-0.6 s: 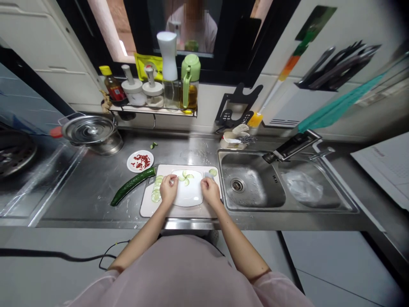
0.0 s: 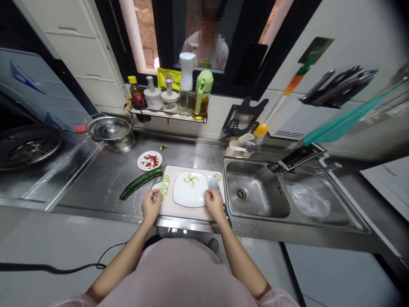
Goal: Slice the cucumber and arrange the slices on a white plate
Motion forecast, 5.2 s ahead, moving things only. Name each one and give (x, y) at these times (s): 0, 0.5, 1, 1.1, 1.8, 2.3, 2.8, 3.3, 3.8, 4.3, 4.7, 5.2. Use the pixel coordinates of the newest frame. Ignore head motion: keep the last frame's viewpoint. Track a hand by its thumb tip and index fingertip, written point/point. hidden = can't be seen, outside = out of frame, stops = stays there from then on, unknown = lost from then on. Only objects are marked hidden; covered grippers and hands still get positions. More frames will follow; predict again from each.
thin cucumber slice: hidden hidden (160, 197) (161, 194) (188, 182) (188, 180) (191, 181) (193, 185) (200, 192) (202, 187) stops
left hand: (159, 193)/(159, 191) (159, 195)/(155, 194) (160, 196)/(159, 196) (162, 194)/(160, 195) (188, 182)/(185, 180) (186, 178)/(185, 175) (190, 179)/(185, 170) (193, 180)/(188, 173) (199, 189)/(197, 181) (198, 187)/(201, 180) stops
right hand: (208, 193)/(205, 194) (209, 196)/(206, 196) (206, 195)/(203, 196) (205, 195)/(202, 196) (190, 181)/(189, 181) (191, 182)/(189, 182) (193, 183)/(191, 186) (195, 184)/(195, 187) (203, 192)/(201, 194) (204, 191)/(203, 192) stops

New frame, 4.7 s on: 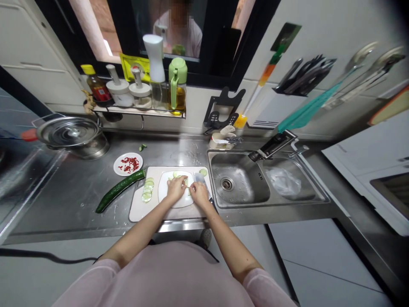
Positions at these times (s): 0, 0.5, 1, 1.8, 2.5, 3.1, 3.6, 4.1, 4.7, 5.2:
thin cucumber slice: hidden hidden hidden hidden hidden hidden hidden (146, 195) (159, 193) (170, 193)
left hand: (185, 185)/(188, 178) (185, 185)/(187, 180) (185, 185)/(186, 183) (186, 185)/(186, 183) (185, 185)/(186, 184) (163, 197)/(165, 193) (145, 199)/(142, 196) (144, 197)/(144, 193) (155, 193)/(155, 191) (170, 193)/(170, 191)
right hand: (191, 187)/(190, 189) (191, 187)/(191, 188) (191, 193)/(189, 189) (191, 192)/(189, 188) (192, 192)/(190, 188) (199, 190)/(196, 187) (192, 190)/(190, 188) (193, 194)/(188, 192) (182, 196)/(179, 191) (173, 193)/(173, 195)

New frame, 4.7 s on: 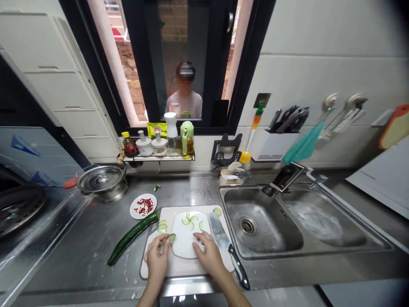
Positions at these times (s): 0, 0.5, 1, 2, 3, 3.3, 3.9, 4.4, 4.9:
thin cucumber slice: (171, 239) (183, 239) (184, 223) (187, 216) (200, 227) (200, 227) (201, 227) stops
left hand: (167, 239)/(167, 236) (183, 238)/(183, 236) (181, 216)/(182, 217) (188, 215)/(183, 205) (197, 230)/(195, 226) (197, 232)/(196, 229) (196, 234)/(199, 230) (197, 233)/(199, 232) (199, 230)/(200, 231)
right hand: (195, 243)/(192, 236) (186, 238)/(186, 241) (188, 218)/(187, 221) (190, 217)/(191, 223) (203, 224)/(203, 225) (205, 226)/(203, 227) (206, 227)/(204, 227) (207, 227)/(204, 227) (210, 229)/(207, 228)

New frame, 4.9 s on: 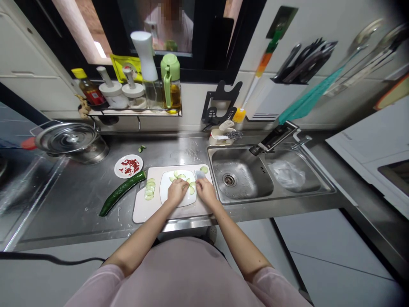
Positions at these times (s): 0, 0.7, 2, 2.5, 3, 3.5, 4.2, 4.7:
left hand: (187, 185)/(189, 186) (187, 186)/(189, 186) (184, 187)/(187, 186) (184, 188)/(188, 186) (184, 188)/(188, 186) (183, 188)/(188, 186) (162, 183)/(161, 178) (147, 200)/(145, 195)
right hand: (198, 184)/(195, 183) (193, 192)/(189, 188) (191, 191)/(187, 187) (195, 188)/(192, 182) (196, 188)/(194, 184) (191, 193)/(190, 190) (200, 189)/(196, 186) (201, 191)/(197, 188)

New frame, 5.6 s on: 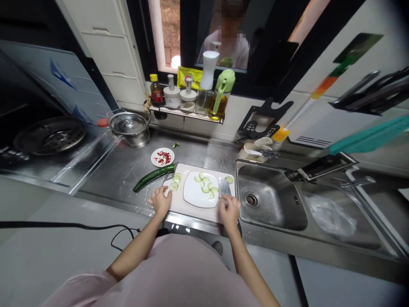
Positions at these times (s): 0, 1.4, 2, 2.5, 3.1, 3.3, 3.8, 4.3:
thin cucumber slice: (171, 188) (199, 183) (198, 181) (200, 180) (201, 186) (199, 191) stops
left hand: (170, 190)/(168, 188) (196, 180)/(194, 179) (199, 182)/(194, 172) (200, 182)/(196, 171) (200, 188)/(198, 180) (199, 193)/(198, 186) (196, 192)/(198, 187) (196, 193)/(199, 189)
right hand: (223, 200)/(221, 196) (203, 183)/(200, 182) (202, 186)/(199, 184) (203, 185)/(201, 187) (203, 191)/(201, 192) (204, 197)/(200, 197) (202, 198)/(201, 197) (201, 200)/(200, 199)

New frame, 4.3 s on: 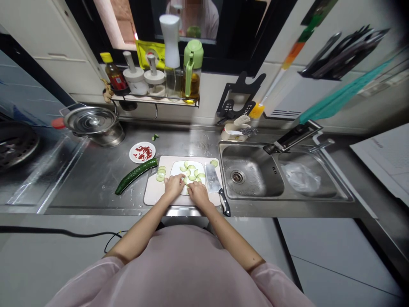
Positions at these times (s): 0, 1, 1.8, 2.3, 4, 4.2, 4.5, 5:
thin cucumber slice: hidden hidden hidden (160, 177) (161, 177) (167, 177) (181, 171) (181, 172)
left hand: (183, 182)/(186, 178) (184, 182)/(185, 179) (184, 182)/(185, 179) (172, 178)/(173, 174) (159, 179)/(157, 177) (164, 176)/(163, 174) (176, 171)/(174, 169) (178, 169)/(177, 169)
right hand: (189, 188)/(188, 188) (189, 190)/(188, 187) (189, 190)/(188, 188) (199, 183)/(196, 180) (206, 185)/(202, 183) (205, 182)/(202, 181) (192, 171)/(190, 167) (185, 169)/(183, 170)

